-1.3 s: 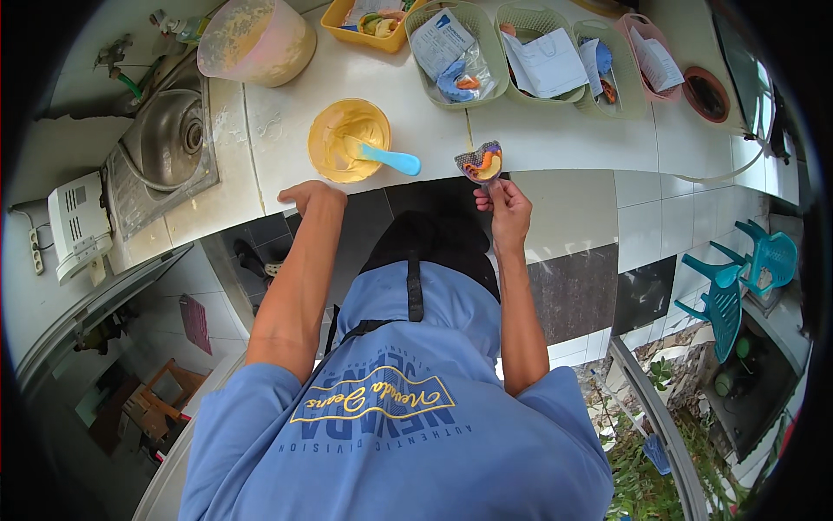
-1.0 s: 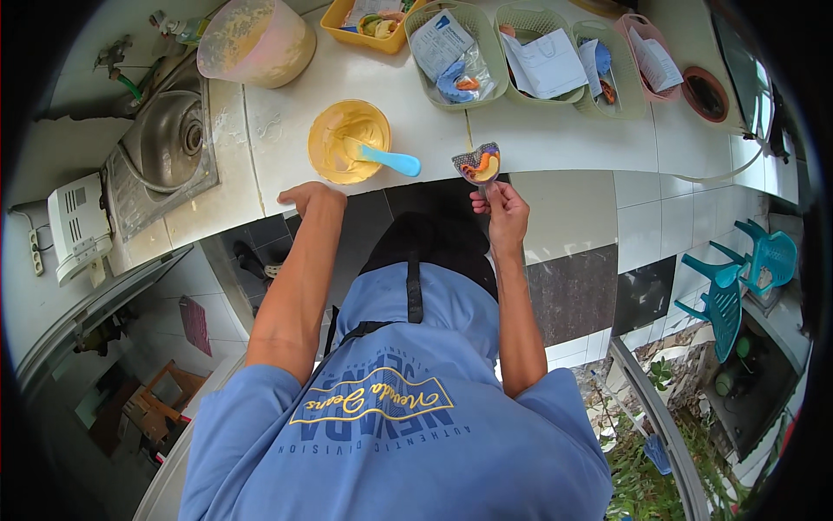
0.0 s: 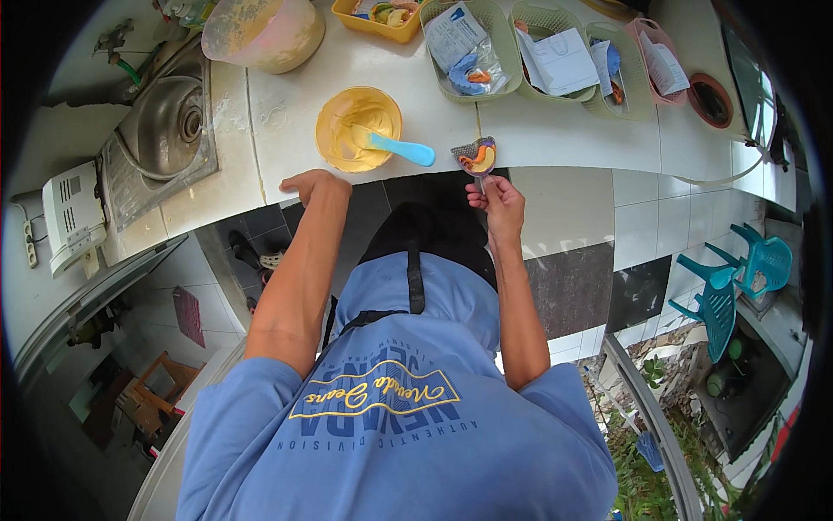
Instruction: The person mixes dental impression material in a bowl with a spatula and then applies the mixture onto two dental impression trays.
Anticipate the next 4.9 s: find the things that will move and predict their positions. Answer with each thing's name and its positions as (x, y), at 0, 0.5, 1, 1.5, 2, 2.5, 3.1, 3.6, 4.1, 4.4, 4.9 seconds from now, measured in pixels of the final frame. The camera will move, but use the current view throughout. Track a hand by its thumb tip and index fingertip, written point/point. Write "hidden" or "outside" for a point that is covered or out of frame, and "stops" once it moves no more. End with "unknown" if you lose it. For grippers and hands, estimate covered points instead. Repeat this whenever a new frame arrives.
metal dental impression tray with orange mold: (476, 158) (475, 158) (482, 164) (487, 156) (488, 164) (493, 161) (493, 161) (487, 158) (491, 161) (485, 158) (486, 153)
right hand: (487, 174)/(477, 178) (484, 174)/(475, 176) (495, 182)/(493, 176) (492, 172)/(479, 175) (487, 176)/(476, 179) (500, 177)/(499, 176) (496, 175)/(491, 175) (490, 170)/(476, 176) (495, 171)/(484, 176) stops

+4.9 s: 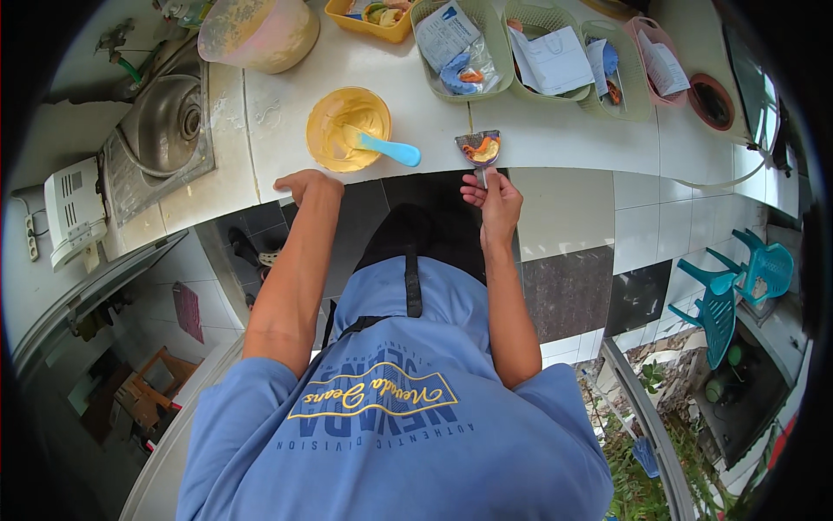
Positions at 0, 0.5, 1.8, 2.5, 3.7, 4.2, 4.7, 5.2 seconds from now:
yellow mixing bowl: (349, 129) (349, 129) (337, 119) (293, 120) (247, 166) (267, 173) (275, 223) (281, 239)
blue spatula: (381, 147) (381, 147) (399, 157) (442, 152) (395, 152) (496, 137) (526, 146) (518, 145)
left hand: (274, 188)/(311, 183) (294, 190)/(327, 188) (288, 120)/(332, 98) (231, 124)/(271, 76) (186, 170)/(222, 112) (208, 192)/(235, 144) (232, 243)/(246, 204) (244, 260)/(253, 223)
right hand: (493, 164)/(475, 170) (482, 150)/(488, 140) (424, 171)/(415, 164) (475, 178)/(453, 149) (419, 170)/(393, 146) (515, 151)/(498, 136) (541, 156)/(537, 142) (537, 151)/(528, 142)

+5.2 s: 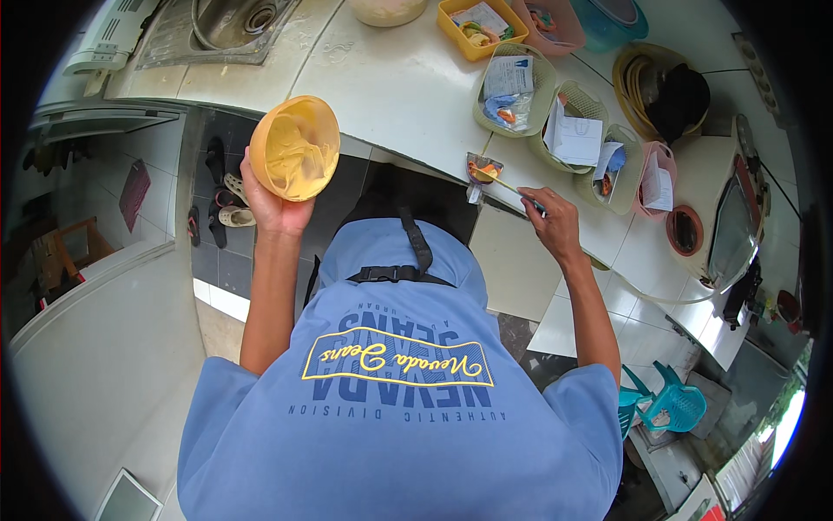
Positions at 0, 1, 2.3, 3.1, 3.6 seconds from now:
yellow mixing bowl: (294, 147) (400, 138) (388, 102) stops
blue spatula: (510, 189) (424, 171) (408, 128) stops
left hand: (254, 145)/(280, 120) (368, 123)/(411, 117) (297, 144)/(323, 146) (283, 113)/(316, 128) (282, 111)/(316, 124)
right hand: (525, 198)/(522, 188) (458, 159)/(462, 142) (469, 192)/(460, 193) stops

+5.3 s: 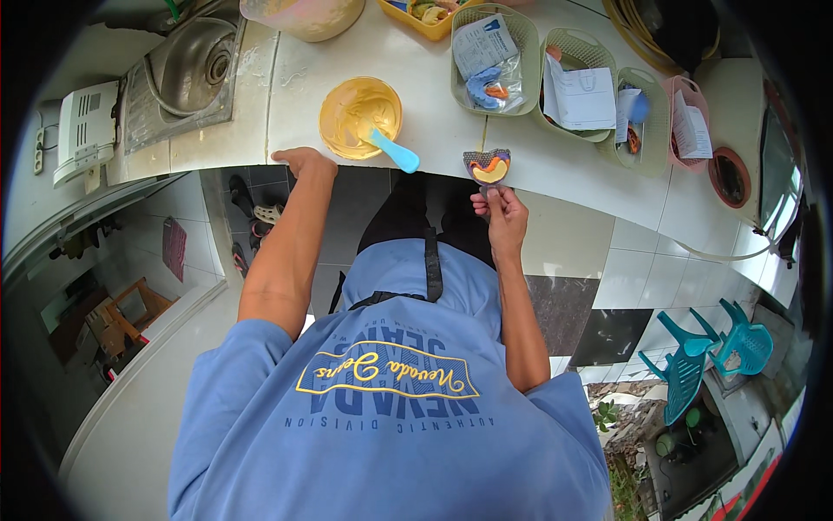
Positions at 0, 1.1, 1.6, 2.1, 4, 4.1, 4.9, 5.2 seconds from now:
metal dental impression tray with orange mold: (488, 168) hidden (482, 165) hidden (475, 166) (474, 169) (473, 160) (476, 160)
left hand: (271, 154)/(310, 153) (271, 154)/(309, 153) (271, 154)/(309, 155) (271, 156)/(308, 155) (277, 163)/(307, 168) (277, 166)/(309, 171) (302, 177)/(331, 182) (327, 151)/(364, 168)

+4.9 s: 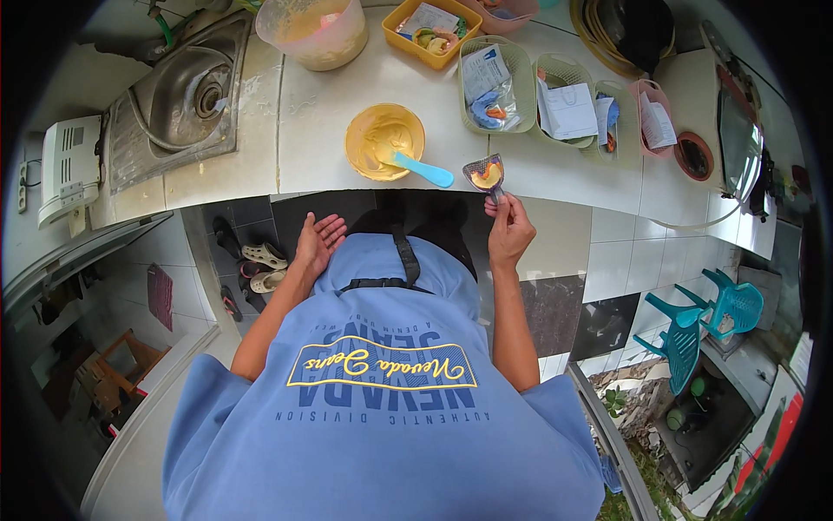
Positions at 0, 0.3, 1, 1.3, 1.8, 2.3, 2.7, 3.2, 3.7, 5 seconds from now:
yellow mixing bowl: (385, 142) (385, 142) (385, 143) (392, 169) (377, 174) (409, 233) (455, 246) (452, 245) (442, 240) (415, 215)
blue spatula: (415, 167) (415, 167) (414, 166) (408, 187) (408, 216) (553, 222) (529, 193) (525, 193) (541, 181) (465, 234)
left hand: (307, 209)/(334, 212) (335, 180)/(371, 194) (362, 131)/(403, 135) (364, 148)/(399, 148) (354, 167)/(389, 158) (387, 223)/(424, 208) (454, 227)/(483, 217) (416, 229)/(482, 217) (435, 224)/(467, 210) (380, 202)/(412, 180)
right hand: (501, 193)/(498, 191) (489, 192)/(479, 193) (514, 212)/(511, 210) (427, 199)/(442, 188) (438, 253)/(420, 221) (569, 227)/(559, 208) (555, 196)/(537, 181) (552, 194)/(533, 179) (567, 184)/(549, 170) (505, 241)/(496, 225)

